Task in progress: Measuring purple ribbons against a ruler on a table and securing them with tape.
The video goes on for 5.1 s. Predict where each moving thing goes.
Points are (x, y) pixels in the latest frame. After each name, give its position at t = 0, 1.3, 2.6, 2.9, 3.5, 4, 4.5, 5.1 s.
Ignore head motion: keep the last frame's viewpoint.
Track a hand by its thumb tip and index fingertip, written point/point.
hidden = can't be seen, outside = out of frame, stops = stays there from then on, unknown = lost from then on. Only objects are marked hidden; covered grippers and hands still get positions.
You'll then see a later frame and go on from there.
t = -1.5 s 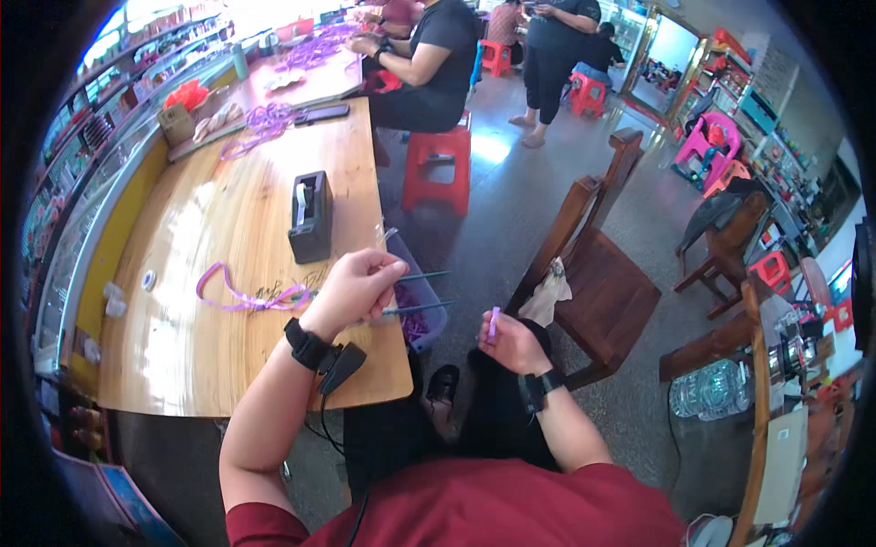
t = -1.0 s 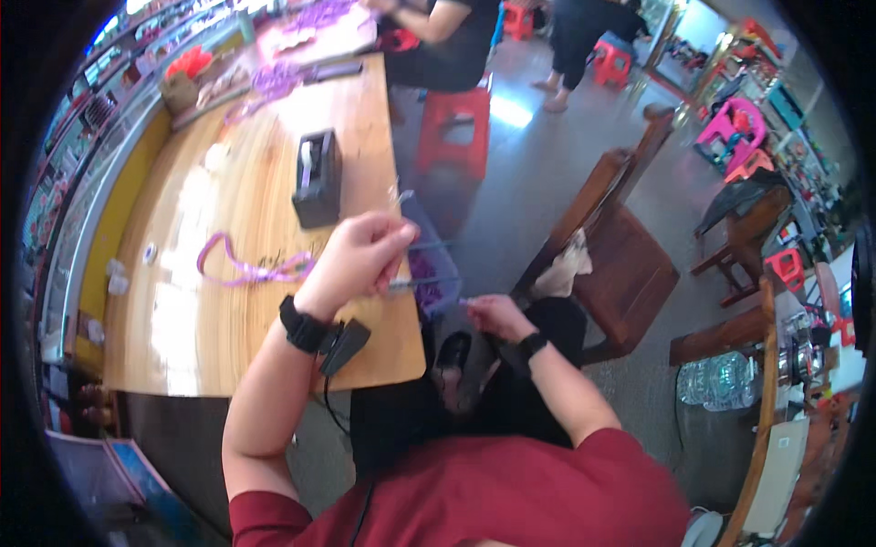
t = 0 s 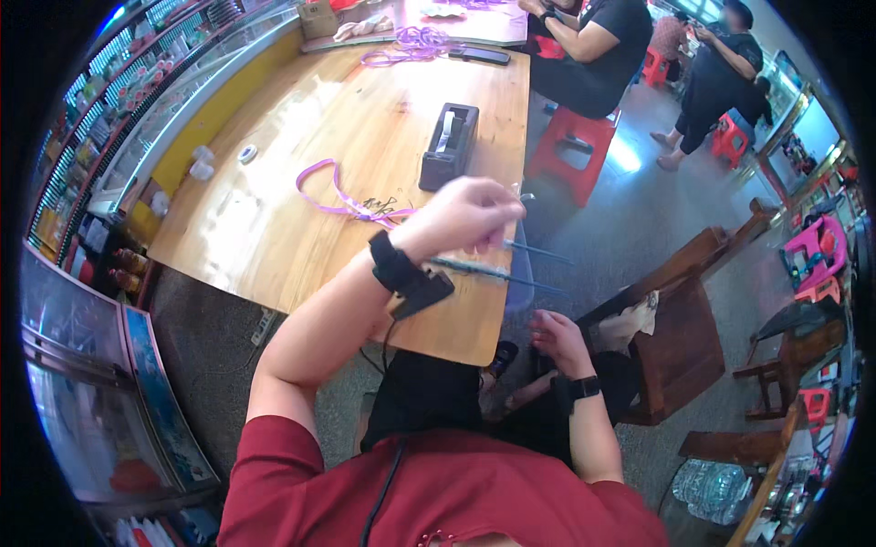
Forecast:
long purple ribbon: (353, 209) (624, 355) (587, 288) (577, 307) (575, 285) (589, 280) (576, 308) (564, 276)
left hand: (517, 208)/(514, 217) (596, 326)/(591, 314) (584, 257)/(581, 261) (582, 254)/(578, 257) (579, 253)/(574, 255) (585, 256)/(584, 255) (573, 260)/(571, 256) (559, 247)/(555, 240)
right hand: (546, 313)/(537, 314) (619, 329)/(604, 309) (736, 513)/outside unknown

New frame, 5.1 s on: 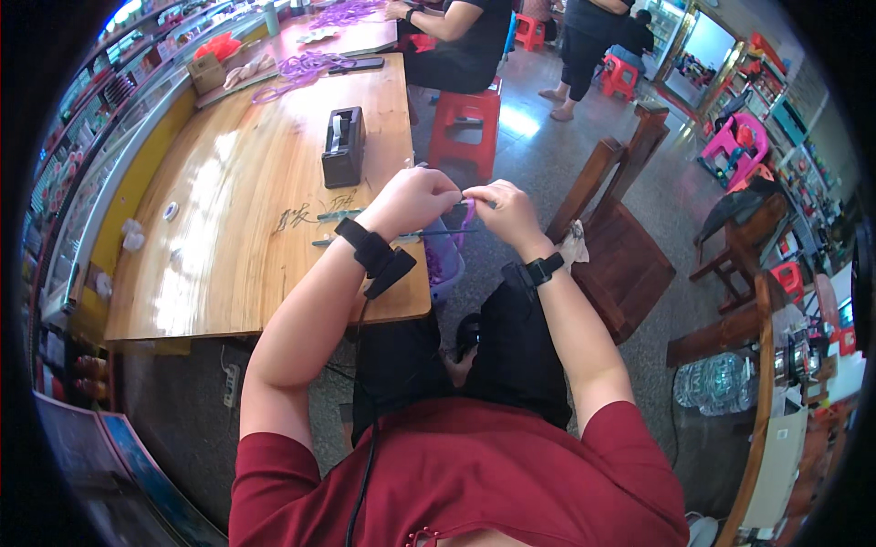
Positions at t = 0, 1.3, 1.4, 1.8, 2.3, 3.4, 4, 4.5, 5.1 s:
long purple ribbon: (467, 219) (452, 265) (451, 271) (455, 287) (456, 295) (451, 293) (447, 294) (449, 298) (454, 305)
left hand: (455, 198)/(452, 195) (449, 203)/(447, 197) (445, 205)/(445, 198) (469, 355)/(476, 346) (463, 349)/(458, 340) (457, 357)/(451, 363) (461, 367)/(453, 373) (464, 376)/(456, 379) (468, 423)/(468, 415)
right hand: (472, 201)/(468, 194) (458, 319)/(456, 327) (458, 332)/(458, 339) (466, 379)/(472, 389) (462, 386)/(470, 395) (450, 247)/(442, 248) (441, 227)/(438, 230) (439, 243)/(433, 246) (441, 242)/(437, 245)

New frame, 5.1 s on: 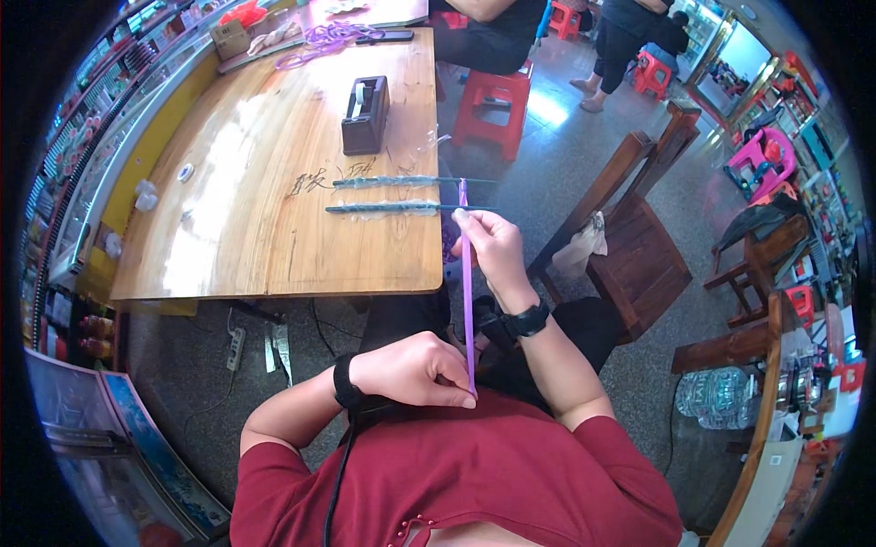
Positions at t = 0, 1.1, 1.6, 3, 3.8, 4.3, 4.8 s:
long purple ribbon: (467, 284) (471, 277) (500, 163) (461, 212) (468, 243) (471, 248) (477, 180)
left hand: (469, 408)/(470, 399) (467, 400)/(487, 378) (487, 178)/(501, 151) (460, 186)/(457, 185) (461, 182)/(459, 181) (460, 182)/(456, 183) (453, 182)/(450, 181)
right hand: (460, 218)/(455, 221) (486, 222)/(479, 216) (477, 178)/(469, 160) (471, 241)/(468, 244) (473, 314)/(470, 307) (477, 316)/(470, 305) (495, 175)/(487, 151)

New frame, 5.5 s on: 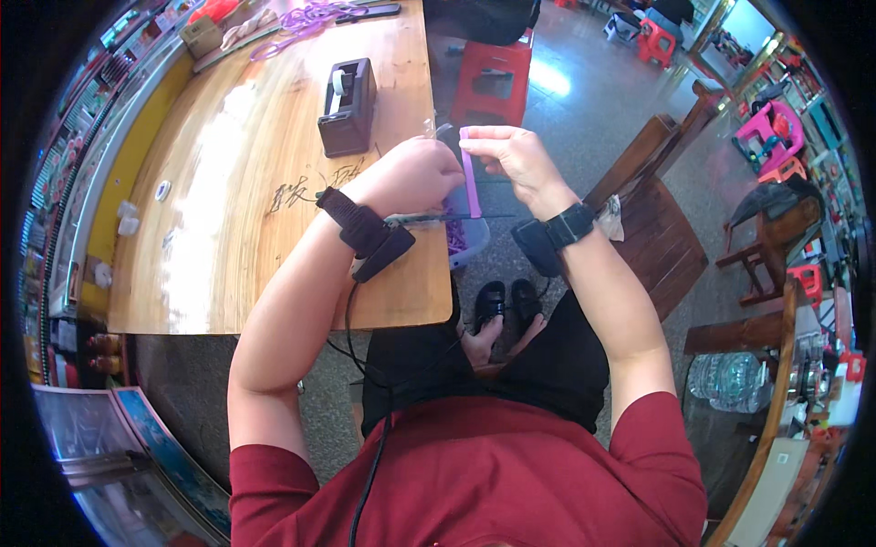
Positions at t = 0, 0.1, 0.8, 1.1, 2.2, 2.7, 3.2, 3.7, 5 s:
long purple ribbon: (469, 181) (473, 182) (471, 201) (472, 202) (472, 201) (477, 202) (484, 199) hidden (476, 205)
small piece of clear tape: hidden hidden hidden hidden hidden hidden (344, 84) (337, 87) (474, 192)
left hand: (455, 182)/(448, 180) (458, 177)/(451, 176) (467, 179)/(460, 180) (469, 178)/(461, 179) (474, 196)/(462, 222) (478, 212)/(479, 234) (483, 218)/(485, 248) (496, 218)/(486, 247) (476, 219)/(478, 238)
right hand: (467, 144)/(463, 135) (468, 147)/(463, 140) (468, 217)/(458, 191) (467, 222)/(454, 224) (478, 224)/(466, 233) (450, 135)/(448, 150) (345, 95)/(356, 100) (341, 91)/(348, 100) (484, 189)/(482, 192)

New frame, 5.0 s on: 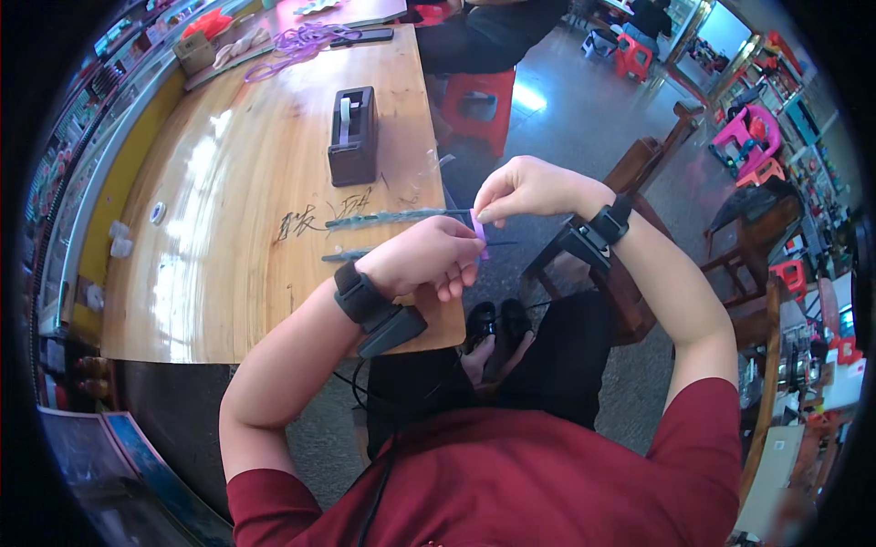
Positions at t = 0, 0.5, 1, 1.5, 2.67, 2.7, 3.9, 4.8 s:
right hand: (486, 217)/(483, 219) (479, 221)/(478, 214) (488, 219)/(489, 208) (476, 225)/(474, 228) (486, 224)/(491, 221) (485, 224)/(490, 221) (488, 208)/(465, 224) (485, 218)/(459, 227)

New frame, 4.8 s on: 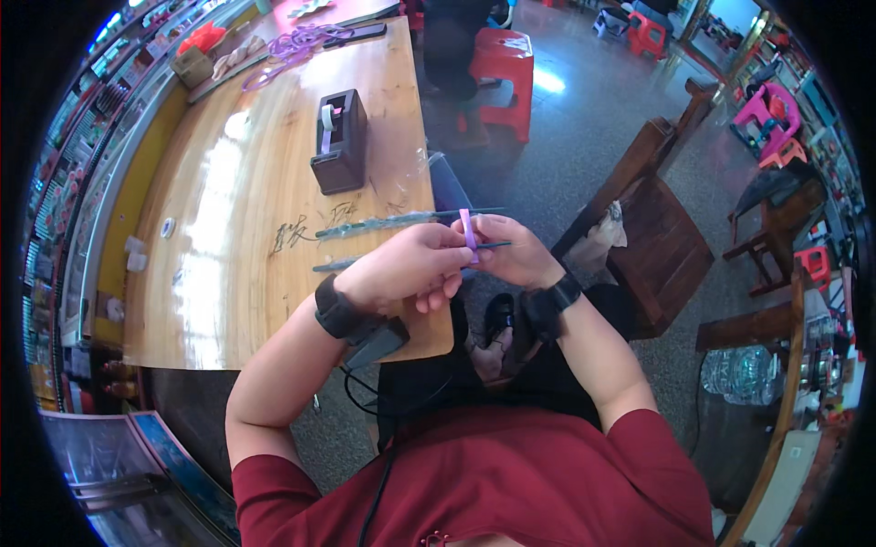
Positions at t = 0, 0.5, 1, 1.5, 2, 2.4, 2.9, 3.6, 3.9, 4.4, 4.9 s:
long purple ribbon: (468, 234) (467, 235) (552, 260) (501, 252) (489, 240) (497, 240) hidden hidden hidden hidden hidden
left hand: (470, 255)/(472, 269) (469, 253)/(470, 267) (477, 253)/(485, 244) (484, 240)/(489, 239) (483, 245)/(488, 228) (477, 237)/(481, 231) (450, 203)/(452, 206) (427, 193)/(436, 207) (366, 164)/(389, 180) (227, 121)/(252, 134) (243, 73)/(247, 84)
right hand: (482, 218)/(455, 228) (472, 214)/(451, 223) (561, 242)/(543, 255) (519, 227)/(484, 258) (510, 251)/(507, 238) (523, 248)/(518, 241) (502, 244)/(500, 242) (501, 263)/(494, 259) (511, 268)/(508, 263) (503, 286)/(499, 280) (526, 293)/(523, 285)

